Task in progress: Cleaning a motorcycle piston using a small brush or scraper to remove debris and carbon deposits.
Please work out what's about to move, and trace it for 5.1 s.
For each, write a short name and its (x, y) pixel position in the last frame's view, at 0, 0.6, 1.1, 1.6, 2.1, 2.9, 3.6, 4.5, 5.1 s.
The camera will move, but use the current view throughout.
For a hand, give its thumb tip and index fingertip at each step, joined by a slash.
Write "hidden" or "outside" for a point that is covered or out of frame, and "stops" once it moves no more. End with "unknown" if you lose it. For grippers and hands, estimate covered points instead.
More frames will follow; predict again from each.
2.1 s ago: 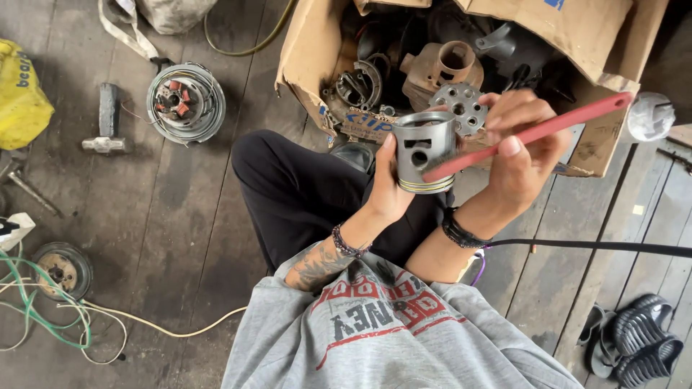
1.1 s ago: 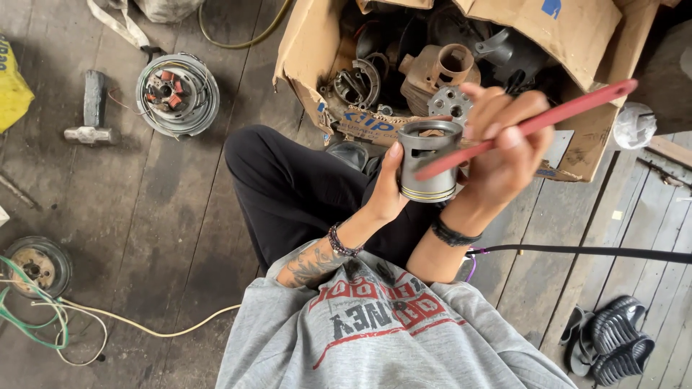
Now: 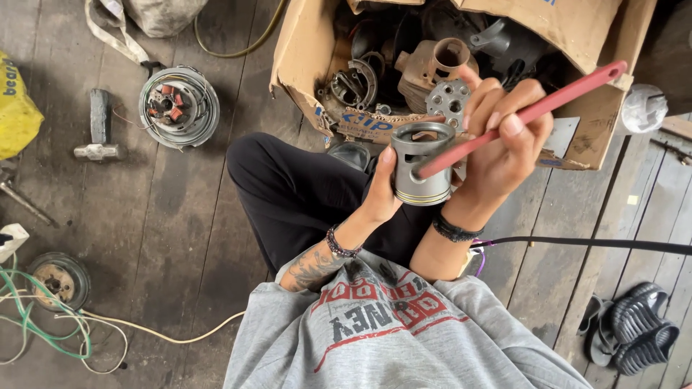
silver metal piston: (423, 164) (419, 162) (414, 161) (410, 160) (409, 156) stops
red-handled wire brush: (521, 119) (515, 113) (480, 128) (474, 129) (487, 123) (510, 120) (501, 128) (496, 136) (487, 121)
left hand: (392, 151)/(428, 137) (389, 150)/(415, 122) (381, 142)/(423, 124) (377, 142)/(419, 122) (377, 136)/(421, 116) (372, 138)/(418, 112) (376, 140)/(421, 116) (373, 141)/(423, 122) (375, 138)/(421, 113)
right hand: (508, 114)/(504, 120) (510, 112)/(480, 108) (476, 127)/(446, 121) (472, 127)/(439, 110) (485, 119)/(456, 96) (502, 115)/(479, 92) (489, 127)/(468, 101) (477, 138)/(456, 111) (479, 122)/(455, 92)

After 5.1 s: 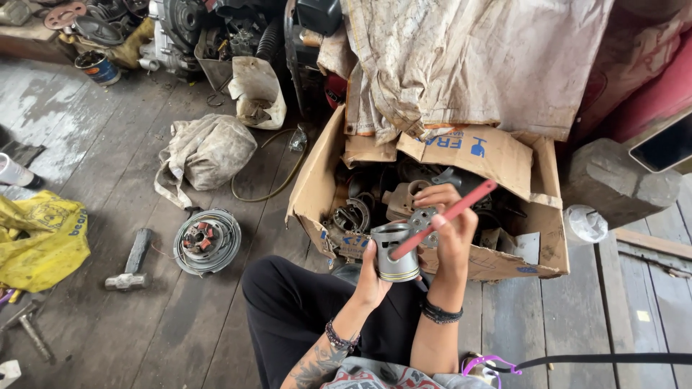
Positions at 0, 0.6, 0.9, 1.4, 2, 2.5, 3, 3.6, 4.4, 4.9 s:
red-handled wire brush: (443, 218) (448, 220) (457, 216) (444, 227) (453, 225) (452, 226) (448, 231) (476, 213) (464, 221) (449, 221)
right hand: (436, 217)/(420, 203) (436, 219)/(424, 202) (448, 214)/(436, 198) (433, 226)/(417, 210) (441, 224)/(428, 209) (437, 228)/(423, 212) (440, 230)/(429, 219) (463, 211)/(460, 203) (451, 220)/(445, 211) (449, 220)/(429, 232)

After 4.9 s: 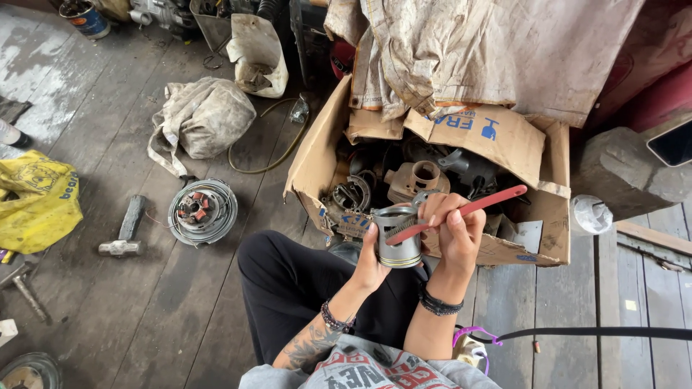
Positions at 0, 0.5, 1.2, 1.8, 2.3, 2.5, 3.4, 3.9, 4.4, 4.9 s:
red-handled wire brush: (456, 213) (463, 207) (459, 202) (450, 212) (463, 207) (448, 215) (486, 210) (480, 210) (478, 211) (473, 218)
left hand: (371, 223)/(409, 209) (371, 223)/(410, 217) (379, 234)/(405, 211) (374, 225)/(409, 209) (376, 223)/(411, 208) (377, 225)/(412, 211) (385, 229)/(405, 204) (380, 224)/(411, 205) stops
right hand: (457, 212)/(434, 223) (456, 205)/(433, 215) (473, 194)/(457, 193) (466, 194)/(438, 202) (476, 192)/(446, 182) (461, 197)/(429, 187) (527, 203)/(484, 197) (510, 193)/(486, 192) (497, 191)/(480, 204) (489, 198)/(472, 217)

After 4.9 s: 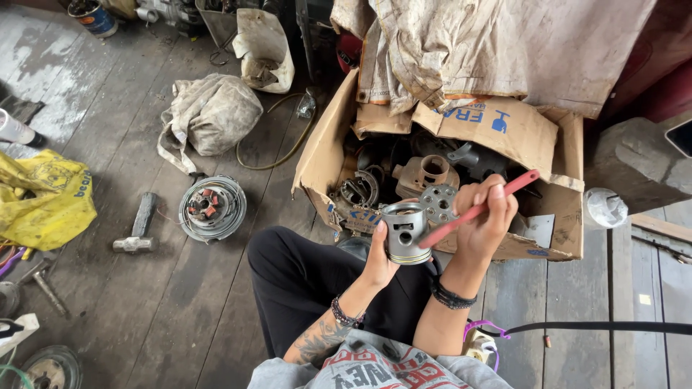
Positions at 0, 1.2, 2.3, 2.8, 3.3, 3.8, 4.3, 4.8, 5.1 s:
red-handled wire brush: (479, 209) (469, 222) (462, 216) (464, 203) (461, 209) (448, 222) (473, 215) (486, 207) (470, 218)
right hand: (496, 188)/(478, 207) (485, 201)/(460, 223) (480, 196)/(455, 216) (479, 186)/(460, 202) (469, 189)/(454, 209) (464, 193)/(445, 219) (491, 199)/(474, 212) (509, 193)/(490, 202) (491, 200)/(479, 205)

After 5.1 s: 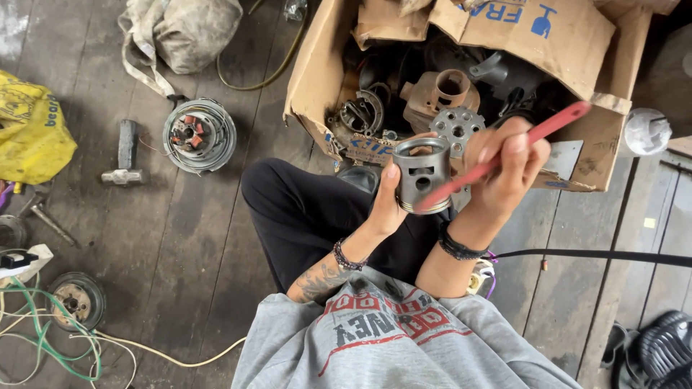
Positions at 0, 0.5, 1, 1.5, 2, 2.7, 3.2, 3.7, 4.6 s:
silver metal piston: (423, 175) (423, 181) (421, 180) (420, 178) (423, 184) (419, 185) (457, 214) (418, 206) (434, 215)
red-handled wire brush: (502, 157) (516, 152) (505, 149) (504, 147) (497, 169) (506, 151) (552, 204) (467, 246) (447, 257)
left hand: (398, 167)/(421, 133) (400, 169)/(420, 132) (397, 170)/(425, 141) (394, 170)/(427, 145) (397, 174)/(430, 147) (396, 178)/(426, 143) (454, 242)/(457, 177) (430, 236)/(405, 185) (447, 234)/(432, 199)
right hand: (533, 134)/(516, 141) (550, 130)/(512, 152) (542, 122)/(503, 144) (537, 130)/(495, 146) (524, 145)/(483, 169) (547, 128)/(506, 144) (585, 216)/(563, 213) (470, 291)/(469, 258) (448, 257)/(450, 244)

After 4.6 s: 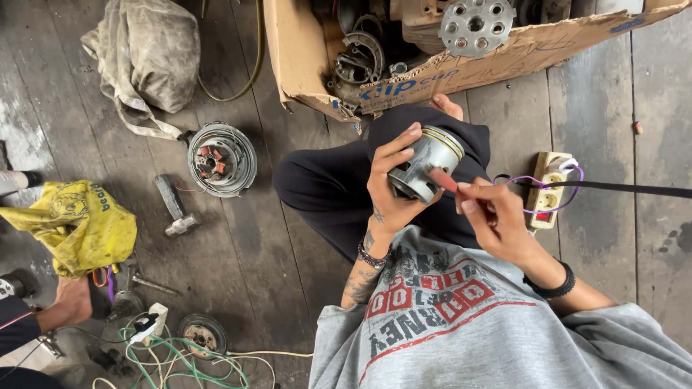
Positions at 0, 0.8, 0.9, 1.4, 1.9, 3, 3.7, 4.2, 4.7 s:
red-handled wire brush: (465, 194) (485, 170) (483, 182) (473, 180) (476, 181) (487, 205) (496, 169) (501, 173) (504, 166)
left hand: (450, 176)/(415, 149) (445, 175)/(408, 150) (444, 177)/(405, 153) (442, 182)/(402, 157) (443, 182)/(403, 157) (431, 182)/(418, 167) (441, 181)/(422, 166) stops
right hand: (466, 194)/(461, 181) (483, 178)/(480, 166) (476, 186)/(472, 175) (470, 185)/(465, 172) (470, 191)/(465, 180) (487, 208)/(475, 198) (495, 189)/(482, 176) (505, 190)/(488, 177) (507, 184)/(491, 174)

